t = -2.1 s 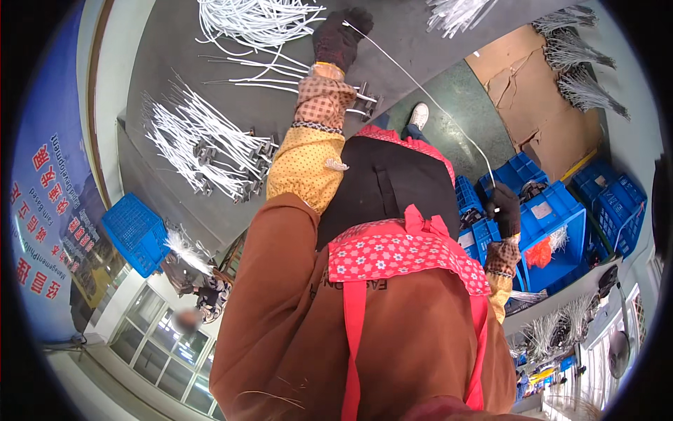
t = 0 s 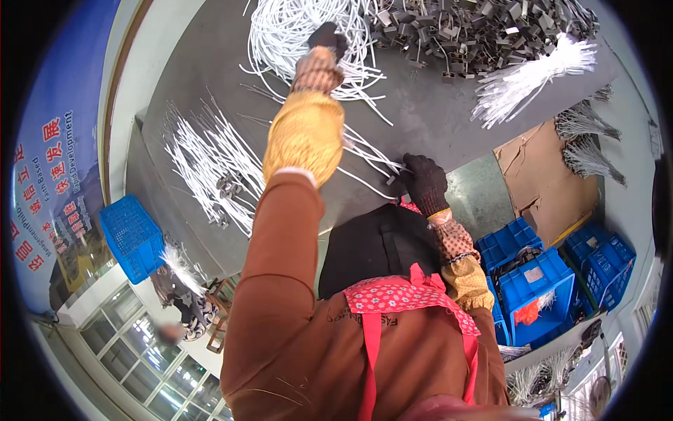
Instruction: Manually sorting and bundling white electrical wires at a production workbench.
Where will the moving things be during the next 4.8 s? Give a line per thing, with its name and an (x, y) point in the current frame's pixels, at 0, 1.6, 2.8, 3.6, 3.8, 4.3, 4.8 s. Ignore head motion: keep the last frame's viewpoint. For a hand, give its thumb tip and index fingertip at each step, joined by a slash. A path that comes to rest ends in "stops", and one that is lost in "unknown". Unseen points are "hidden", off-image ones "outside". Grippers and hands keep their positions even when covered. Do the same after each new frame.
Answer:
thin wire with metal bracket: hidden (456, 178) (417, 224) (326, 140) hidden hidden hidden
white sleeve tube: (321, 21) (344, 68) (263, 137) (297, 130) hidden hidden hidden
thin wire with metal bracket: hidden hidden hidden hidden hidden (421, 46) (461, 166)
white sleeve tube: hidden hidden hidden hidden (286, 137) (304, 123) (383, 65)
left hand: (331, 24)/(338, 30) (386, 80)/(406, 82) (227, 114)/(233, 103) (345, 153)/(343, 148) (321, 165)/(319, 156) (363, 120)/(372, 113) (431, 88)/(438, 86)
right hand: (407, 172)/(408, 160) (499, 269)/(498, 267) (469, 231)/(463, 234) (346, 152)/(350, 141) (353, 148)/(361, 134) (431, 76)/(429, 78) (477, 260)/(475, 257)

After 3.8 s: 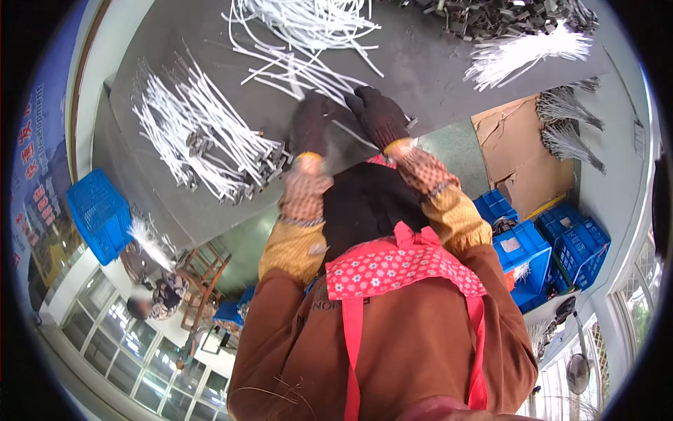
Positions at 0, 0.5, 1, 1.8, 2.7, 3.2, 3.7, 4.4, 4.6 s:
thin wire with metal bracket: hidden (445, 18) (462, 134) (463, 141) (444, 138) (303, 66) hidden hidden hidden
white sleeve tube: (293, 74) (323, 55) (408, 23) (416, 26) (398, 62) (274, 53) (284, 67) (302, 68) (295, 69)
left hand: (324, 107)/(323, 98) (383, 63)/(390, 61) (449, 55)/(455, 55) (429, 29)/(442, 40) (450, 112)/(452, 117) (370, 89)/(380, 88) (333, 99)/(339, 83) (316, 91)/(315, 86) (253, 34)/(229, 37)
right hand: (362, 94)/(370, 83) (449, 45)/(445, 48) (462, 234)/(460, 231) (471, 240)/(469, 241) (457, 163)/(449, 163) (379, 106)/(374, 99) (354, 110)/(350, 96) (358, 105)/(353, 91) (371, 110)/(364, 101)

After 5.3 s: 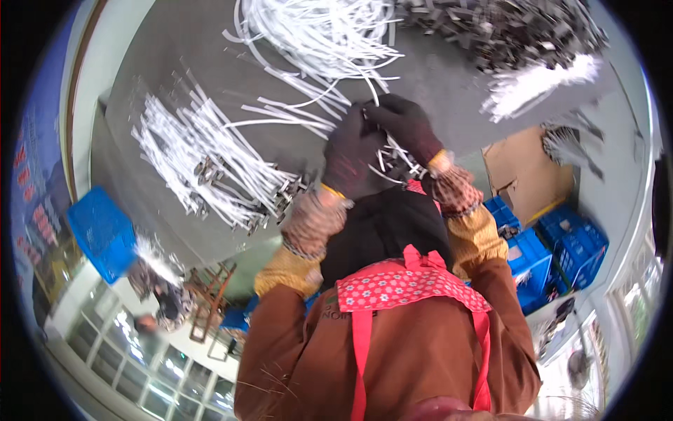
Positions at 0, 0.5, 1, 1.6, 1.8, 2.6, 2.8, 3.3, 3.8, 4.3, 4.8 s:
thin wire with metal bracket: hidden hidden (436, 47) (473, 166) (477, 164) (459, 182) (389, 140) (362, 109) hidden hidden hidden
white sleeve tube: (342, 76) (334, 115) (338, 82) (382, 51) (375, 49) (401, 128) (362, 123) (315, 92) hidden hidden hidden
thin wire with metal bracket: hidden hidden hidden hidden hidden hidden hidden hidden hidden (478, 71) (498, 99)
white sleeve tube: hidden hidden hidden hidden hidden hidden hidden (344, 34) (380, 57) (440, 30) (455, 43)
left hand: (383, 130)/(374, 114) (386, 163)/(391, 143) (396, 108)/(399, 103) (434, 68)/(440, 71) (419, 49)/(429, 55) (459, 188)/(461, 173) (421, 159)/(427, 154) (367, 43)/(343, 51) (387, 79)/(395, 86) (466, 82)/(469, 89) (483, 88)/(485, 97)
right hand: (370, 113)/(368, 114) (412, 84)/(421, 65) (445, 87)/(444, 84) (488, 247)/(490, 248) (504, 237)/(504, 241) (470, 203)/(469, 199) (441, 162)/(430, 157) (406, 162)/(411, 139) (469, 30)/(479, 24) (459, 114)/(468, 112) (506, 118)/(521, 113)

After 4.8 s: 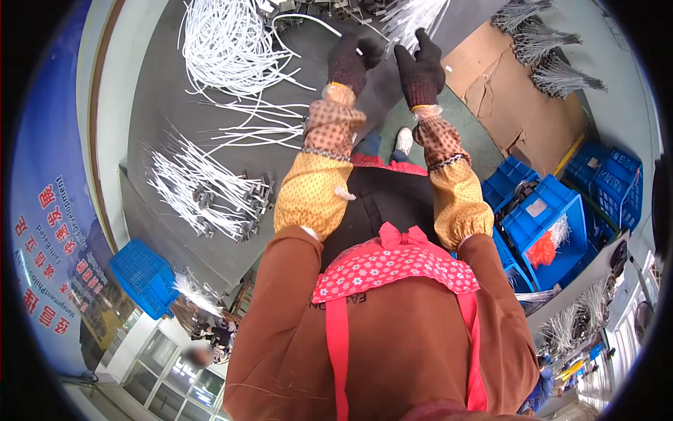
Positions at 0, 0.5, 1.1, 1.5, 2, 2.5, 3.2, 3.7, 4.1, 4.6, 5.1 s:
thin wire with metal bracket: (381, 34) (400, 63) (427, 106) (409, 122) (284, 121) hidden hidden hidden hidden hidden hidden
white sleeve tube: (305, 17) (315, 10) (285, 40) (292, 42) (247, 122) (254, 119) hidden hidden hidden hidden hidden
thin wire with metal bracket: hidden hidden hidden hidden hidden hidden (346, 21) (414, 102) (425, 115) (296, 110) (316, 103)
white sleeve tube: hidden hidden hidden hidden hidden (216, 69) (304, 7) (315, 26) (326, 31) (274, 112) (257, 113)
left hand: (356, 33)/(368, 39) (363, 14)/(372, 18) (312, 25)/(332, 25) (332, 55)/(349, 52) (329, 109)/(334, 107) (239, 68)/(235, 70) (341, 21)/(349, 30) (333, 21)/(345, 21) (365, 70)/(371, 64) (353, 121)/(350, 115) (282, 56)/(281, 57)
right hand: (398, 44)/(421, 33) (410, 95)/(400, 82) (503, 186)/(497, 183) (481, 179)/(472, 182) (332, 113)/(330, 107) (335, 121)/(332, 109) (353, 45)/(366, 45) (485, 198)/(485, 205) (486, 196)/(489, 204) (343, 111)/(344, 115) (344, 127)/(347, 109)

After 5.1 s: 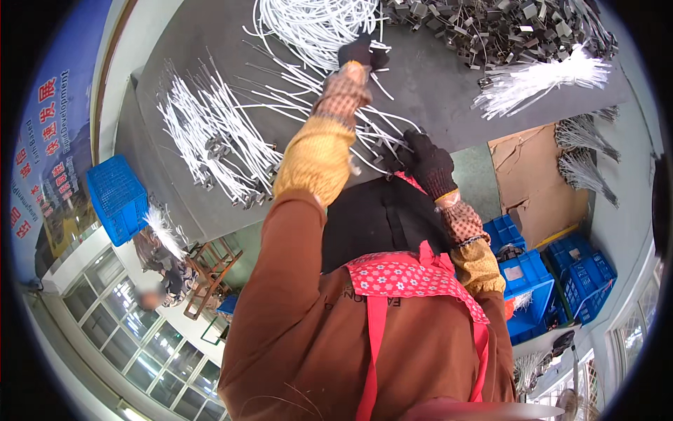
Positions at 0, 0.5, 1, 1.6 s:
thin wire with metal bracket: hidden (475, 43) (450, 40) (460, 170)
white sleeve tube: (357, 29) (442, 31) (417, 14) (383, 40)
left hand: (367, 46)/(363, 45) (459, 134)/(452, 132) (454, 39)/(444, 47) (413, 59)/(422, 60)
right hand: (402, 151)/(410, 133) (470, 70)/(472, 68) (449, 67)/(454, 63) (484, 264)/(484, 265)

